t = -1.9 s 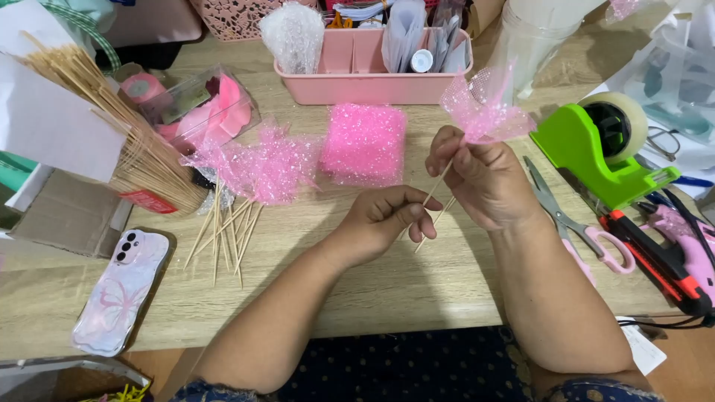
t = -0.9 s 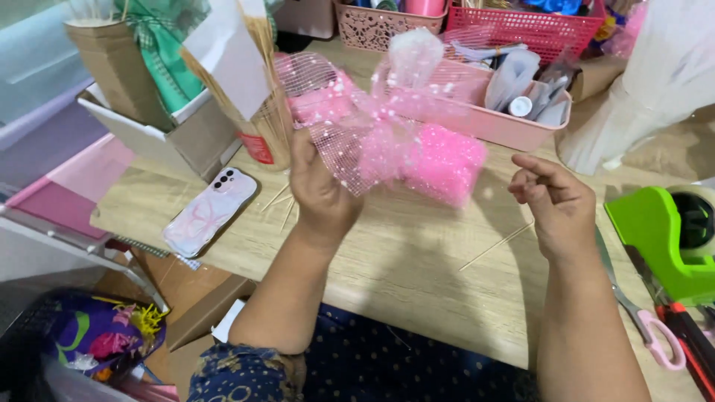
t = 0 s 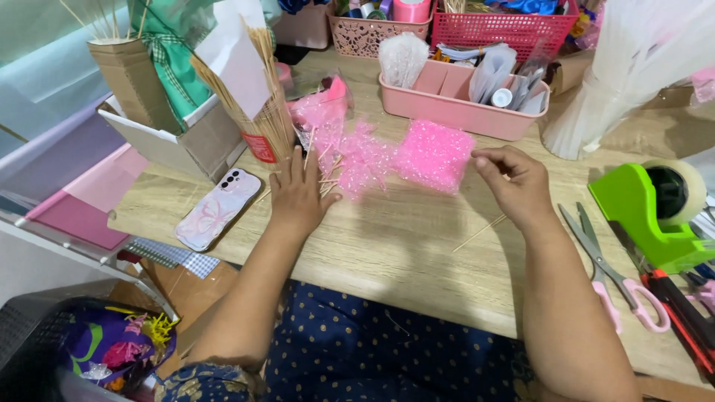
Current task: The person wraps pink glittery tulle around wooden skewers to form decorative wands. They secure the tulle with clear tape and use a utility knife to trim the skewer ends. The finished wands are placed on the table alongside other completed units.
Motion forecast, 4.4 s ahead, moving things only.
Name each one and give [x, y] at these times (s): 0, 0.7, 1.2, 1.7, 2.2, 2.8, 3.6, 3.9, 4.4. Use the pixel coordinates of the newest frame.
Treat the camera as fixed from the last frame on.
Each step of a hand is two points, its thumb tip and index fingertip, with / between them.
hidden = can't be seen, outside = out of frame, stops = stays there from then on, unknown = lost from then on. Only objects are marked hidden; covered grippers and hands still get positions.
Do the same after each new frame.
pink glitter tulle sheet: hidden hidden hidden [449, 146] [449, 149] [530, 129] [436, 134] [430, 144] [441, 128]
wooden skewer: [478, 234] [478, 234] [478, 234] [478, 234] [478, 234] [478, 234] [480, 230] [468, 232] [533, 154]
left hand: [340, 198]/[312, 153] [351, 194]/[357, 141] [391, 195]/[410, 150] [446, 176]/[426, 108] [429, 175]/[422, 120] [437, 165]/[431, 118] [420, 145]/[428, 114] [422, 146]/[428, 141] [421, 146]/[430, 133]
right hand: [475, 160]/[475, 152] [440, 198]/[445, 176] [454, 180]/[452, 179] [469, 179]/[461, 176] [476, 160]/[472, 159] [570, 136]/[564, 140] [476, 242]/[476, 229] [460, 234]/[460, 232] [550, 140]/[558, 128]

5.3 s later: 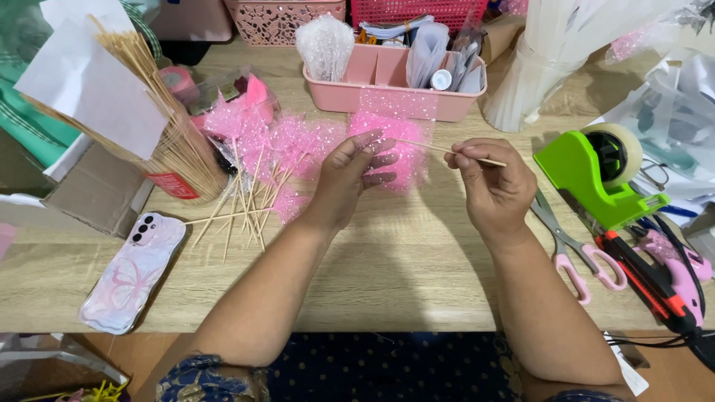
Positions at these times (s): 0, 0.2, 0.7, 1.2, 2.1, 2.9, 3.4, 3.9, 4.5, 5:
pink glitter tulle sheet: [393, 134] [393, 134] [393, 133] [366, 122] [362, 124] [368, 157] [373, 162] [373, 165] [354, 129] [369, 144]
wooden skewer: [445, 151] [443, 151] [440, 153] [417, 157] [395, 158] [387, 178] [387, 181] [389, 180] [371, 144] [368, 136]
left hand: [371, 152]/[381, 137] [369, 151]/[380, 135] [368, 150]/[379, 134] [371, 144]/[371, 132] [351, 140]/[353, 134] [349, 148]/[368, 146] [359, 150]/[375, 148] [357, 156]/[373, 150] [357, 151]/[357, 151] [381, 153]/[381, 158]
right hand: [460, 154]/[468, 153] [459, 155]/[465, 156] [455, 159]/[460, 158] [429, 169]/[432, 173] [419, 172]/[419, 171] [397, 187]/[393, 189] [391, 193]/[392, 194] [394, 191]/[397, 193] [402, 183]/[408, 174] [402, 185]/[401, 179]

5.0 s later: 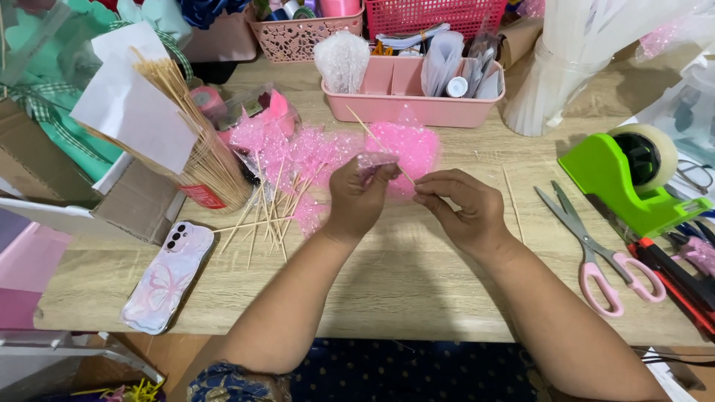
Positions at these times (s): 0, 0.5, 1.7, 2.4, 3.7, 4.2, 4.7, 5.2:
pink glitter tulle sheet: [382, 154] [410, 167] [426, 178] [420, 170] [433, 167] [439, 171] [422, 184] [421, 186]
wooden skewer: [382, 146] [387, 160] hidden [413, 204] [416, 209] [418, 210] [424, 213] [421, 207]
left hand: [396, 163]/[396, 167] [423, 184]/[419, 181] [428, 191]/[421, 185] [420, 181]/[420, 189] [418, 180]/[417, 185] [431, 188]/[426, 181] [424, 183]/[420, 185] [421, 185]/[422, 187]
right hand: [417, 193]/[416, 187] [429, 180]/[443, 182] [453, 174]/[481, 123] [419, 200]/[423, 168] [422, 183]/[431, 174] [427, 179]/[442, 170] [424, 192]/[426, 180] [422, 190]/[434, 177]

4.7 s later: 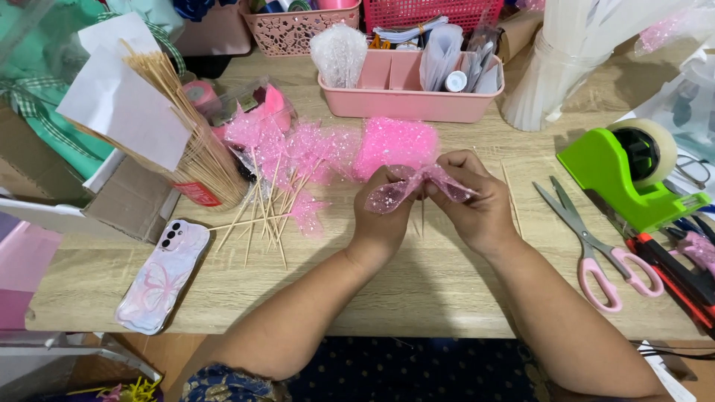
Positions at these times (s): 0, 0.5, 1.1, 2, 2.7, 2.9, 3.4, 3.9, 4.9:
pink glitter tulle sheet: [420, 181] [419, 183] [421, 179] [409, 180] [399, 181] [399, 181] [399, 176] [425, 178] [385, 192]
wooden skewer: [422, 210] [419, 204] [419, 209] [429, 210] [431, 201] [439, 212] [436, 204] [442, 196] [458, 186]
left hand: [423, 179]/[419, 181] [420, 181]/[420, 184] [429, 186]/[417, 185] [424, 198]/[409, 173] [429, 193]/[419, 173] [434, 190]/[423, 170] [419, 196]/[414, 162] [425, 194]/[435, 176] [402, 180]/[401, 186]
right hand: [422, 189]/[424, 176] [420, 186]/[432, 174] [425, 188]/[469, 163] [424, 199]/[471, 151] [414, 195]/[418, 189] [414, 195]/[413, 186] [421, 192]/[421, 195] [427, 195]/[433, 198] [633, 174]/[636, 160]

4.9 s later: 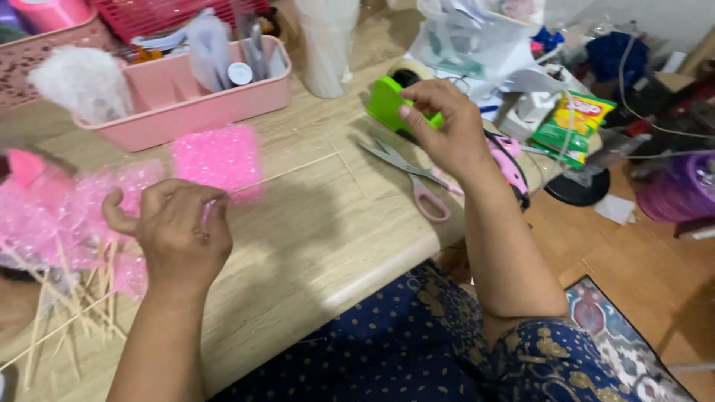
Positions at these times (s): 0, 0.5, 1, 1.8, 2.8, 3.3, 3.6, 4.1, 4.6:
pink glitter tulle sheet: [207, 214] [227, 205] [227, 206] [206, 204] [214, 194] [232, 211] [233, 211] [235, 208] [233, 215]
wooden skewer: [279, 175] [292, 180] [293, 181] [259, 159] [218, 104] [248, 114] [255, 118] [234, 111] [245, 112]
left hand: [218, 194]/[222, 201] [232, 195]/[231, 204] [231, 196]/[231, 205] [227, 192]/[214, 194] [206, 179]/[201, 172] [232, 183]/[227, 178] [232, 187]/[228, 181] [240, 193]/[232, 186] [232, 191]/[230, 187]
right hand: [404, 108]/[402, 95] [440, 98]/[454, 116] [456, 91]/[476, 112] [459, 125]/[461, 138] [222, 182]/[231, 191] [228, 189]/[235, 192] [233, 185]/[240, 192] [235, 184]/[246, 192] [236, 190]/[237, 185]

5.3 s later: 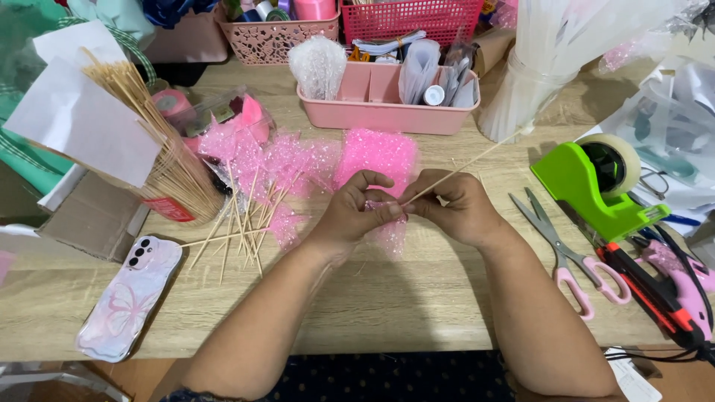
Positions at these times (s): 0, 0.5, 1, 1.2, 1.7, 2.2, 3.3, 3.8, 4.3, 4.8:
pink glitter tulle sheet: [388, 227] [380, 209] [393, 215] [393, 223] [390, 210] [396, 202] [380, 203] [391, 218] [387, 212] [395, 222]
wooden skewer: [458, 171] [466, 168] [470, 168] [478, 179] [470, 158] [464, 155] [463, 156] [475, 174] [476, 167] [437, 183]
left hand: [403, 211]/[394, 188] [401, 203]/[396, 203] [402, 203]/[405, 208] [405, 208]/[405, 214] [418, 231]/[401, 189] [395, 196]/[399, 188] [396, 199]/[397, 203] [400, 205]/[402, 212] [410, 214]/[399, 197] [398, 209]/[401, 213]
right hand: [397, 209]/[395, 202] [401, 198]/[400, 194] [406, 206]/[399, 189] [403, 209]/[395, 201] [408, 199]/[407, 194] [408, 193]/[410, 189] [400, 200]/[400, 192] [398, 208]/[395, 203] [407, 203]/[407, 198] [403, 203]/[395, 195]

